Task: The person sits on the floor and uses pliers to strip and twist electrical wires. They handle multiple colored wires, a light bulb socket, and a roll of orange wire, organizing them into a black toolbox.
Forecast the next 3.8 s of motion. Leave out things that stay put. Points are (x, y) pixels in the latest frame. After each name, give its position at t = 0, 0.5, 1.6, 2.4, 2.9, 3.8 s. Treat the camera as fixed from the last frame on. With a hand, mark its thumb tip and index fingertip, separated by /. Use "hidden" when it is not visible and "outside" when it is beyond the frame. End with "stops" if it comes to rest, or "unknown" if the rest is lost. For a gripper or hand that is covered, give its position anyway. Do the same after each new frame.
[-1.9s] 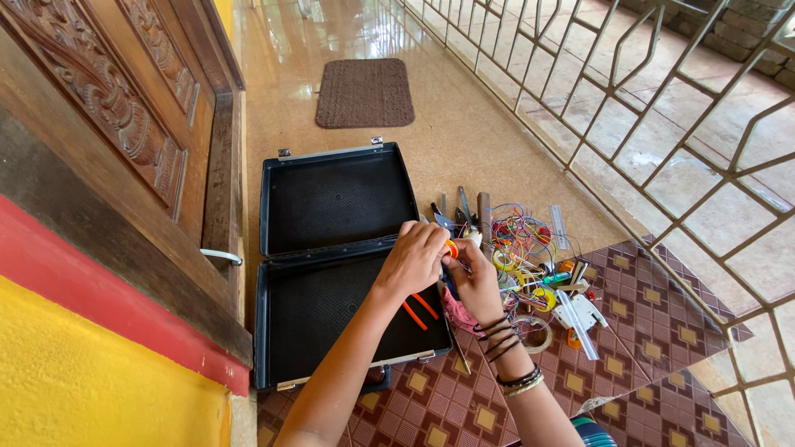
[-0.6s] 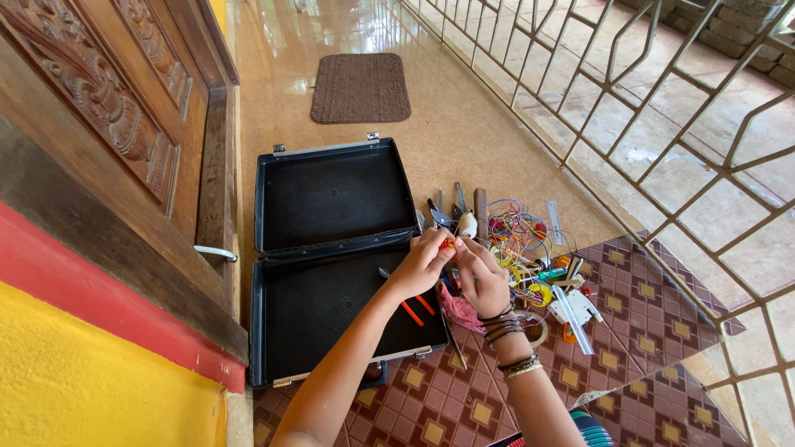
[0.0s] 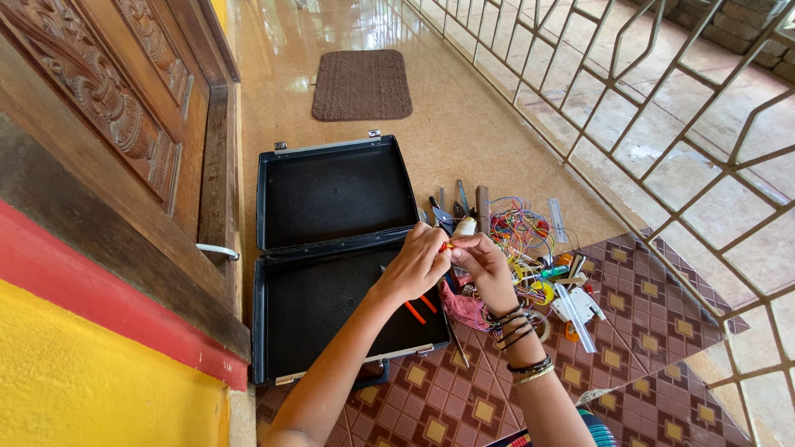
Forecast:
left hand: (447, 252)/(440, 251) (438, 243)/(437, 252) (453, 244)/(456, 234) (455, 255)/(455, 233) (464, 258)/(462, 233) (414, 233)/(454, 240)
right hand: (457, 253)/(455, 244) (453, 255)/(451, 245) (458, 256)/(462, 238) (464, 253)/(466, 240) (474, 243)/(470, 248) (462, 242)/(448, 243)

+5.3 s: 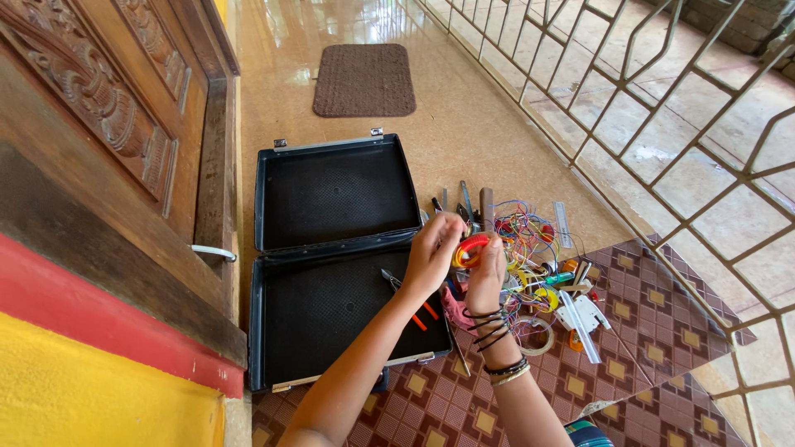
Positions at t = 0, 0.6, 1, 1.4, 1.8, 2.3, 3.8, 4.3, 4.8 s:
red and yellow wire coil with white bulb socket: (470, 250) (471, 247) (471, 248) (470, 256) (456, 248) (456, 235) (464, 259) (457, 264) (438, 257)
left hand: (459, 225)/(461, 232) (456, 240)/(467, 248) (461, 247)/(465, 242) (460, 251)/(458, 248) (456, 246)/(450, 236) (451, 242)/(451, 239) (452, 264)/(454, 254) (441, 261)/(444, 265) (389, 291)/(395, 271)
right hand: (499, 239)/(477, 234) (488, 245)/(473, 238) (483, 250)/(468, 242) (475, 236)/(463, 248) (477, 240)/(457, 249) (455, 251)/(462, 240) (467, 265)/(465, 251) (474, 269)/(464, 264) (453, 267)/(446, 266)

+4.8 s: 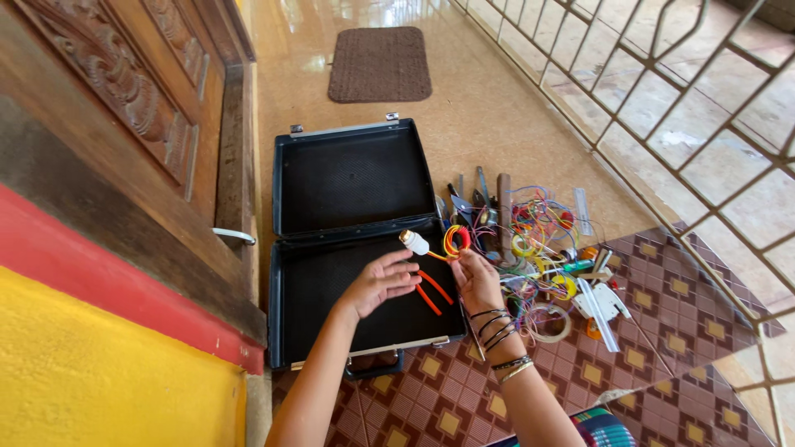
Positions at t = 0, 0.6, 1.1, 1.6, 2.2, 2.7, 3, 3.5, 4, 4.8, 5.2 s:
red and yellow wire coil with white bulb socket: (455, 242) (349, 250) (325, 250) (291, 254) (284, 243) (284, 241) (282, 245) (325, 263) stops
tangled purple and green wires with black bulb socket: (522, 302) (522, 302) (522, 302) (522, 302) (522, 302) (522, 302) (522, 302) (522, 302) (529, 296) (540, 286) (547, 260)
left hand: (405, 275)/(411, 256) (342, 261)/(339, 260) (319, 254)/(315, 248) (314, 270)/(306, 275) (300, 259)/(293, 251) (300, 254)/(297, 259) (306, 253)/(304, 254) (397, 235)/(397, 229) (488, 235)/(483, 235) (543, 271)/(524, 258) (547, 256)/(533, 238)
right hand: (469, 254)/(462, 252) (365, 257)/(370, 256) (331, 268)/(329, 267) (344, 269)/(333, 241) (345, 280)/(319, 262) (342, 281)/(317, 259) (335, 281)/(313, 260) (403, 249)/(397, 238) (496, 235)/(490, 223) (559, 274)/(562, 256) (580, 244)/(582, 235)

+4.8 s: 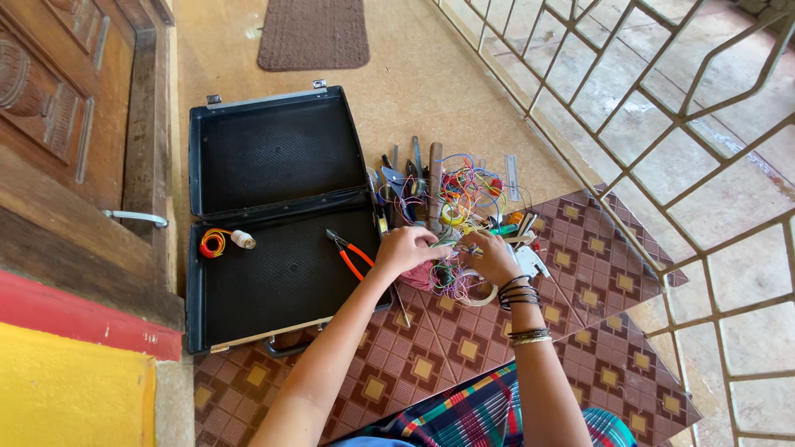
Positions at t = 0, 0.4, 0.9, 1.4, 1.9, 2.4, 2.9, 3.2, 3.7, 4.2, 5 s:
tangled purple and green wires with black bulb socket: (447, 267) (447, 242) (427, 228) (418, 235) (418, 230) (436, 232) (400, 223) (397, 213) (408, 207) (395, 207) (400, 206)
left hand: (444, 252)/(430, 241) (444, 238)/(434, 222) (408, 192)/(406, 191) (379, 193)/(381, 199) (416, 242)/(400, 253) (437, 243)/(451, 260) (367, 186)/(376, 203) (372, 172)/(385, 176) (394, 177)/(406, 174) (341, 154)/(358, 159) (340, 161)/(341, 142)
right hand: (461, 255)/(464, 238) (470, 225)/(473, 217) (470, 245)/(472, 240) (440, 282)/(443, 262) (447, 253)/(447, 253) (467, 225)/(468, 210) (510, 220)/(507, 217) (466, 257)/(466, 240) (409, 223)/(437, 205) (451, 216)/(456, 216) (417, 231)/(429, 220)

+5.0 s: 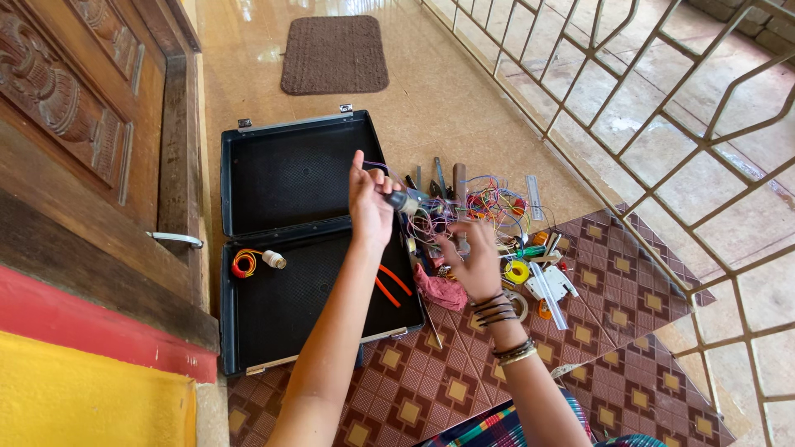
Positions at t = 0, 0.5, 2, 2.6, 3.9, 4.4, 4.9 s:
tangled purple and green wires with black bulb socket: (422, 214) (422, 232) (425, 235) (439, 238) (432, 235) stops
left hand: (361, 169)/(360, 149) (363, 181)/(352, 161) (369, 201)/(316, 168) (423, 232)/(419, 235) (413, 235)/(414, 225) (419, 230)/(412, 227) (423, 228)/(411, 227)
right hand: (442, 241)/(454, 228) (439, 250)/(438, 244) (472, 219)/(467, 210) (494, 228)/(489, 223) (474, 244)/(477, 225) (443, 238)/(441, 227) (453, 228)/(448, 229)

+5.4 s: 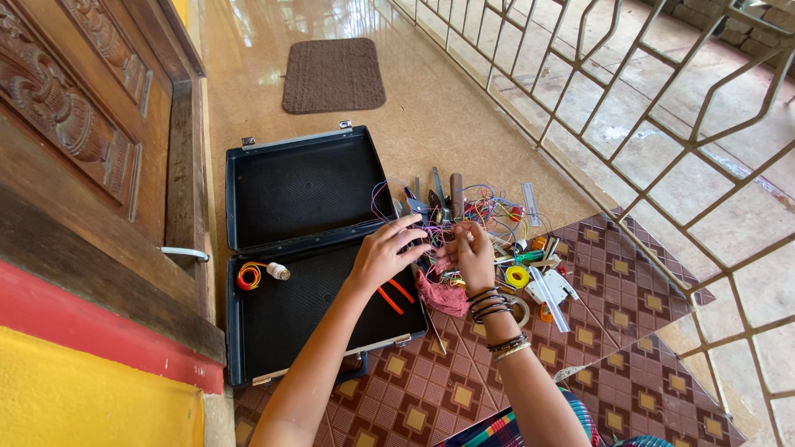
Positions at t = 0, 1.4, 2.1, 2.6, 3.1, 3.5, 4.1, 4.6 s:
left hand: (424, 248)/(417, 236) (408, 209)/(394, 209) (403, 227)/(396, 234) (400, 229)/(393, 235) (416, 241)/(409, 245) (412, 236)/(405, 238) (437, 238)/(433, 223) (429, 233)/(432, 230)
right hand: (460, 230)/(454, 229) (460, 230)/(456, 234) (440, 256)/(447, 237) (443, 252)/(439, 241) (436, 255)/(437, 251) (445, 263)/(430, 258) (440, 240)/(441, 220) (430, 249)/(442, 225)

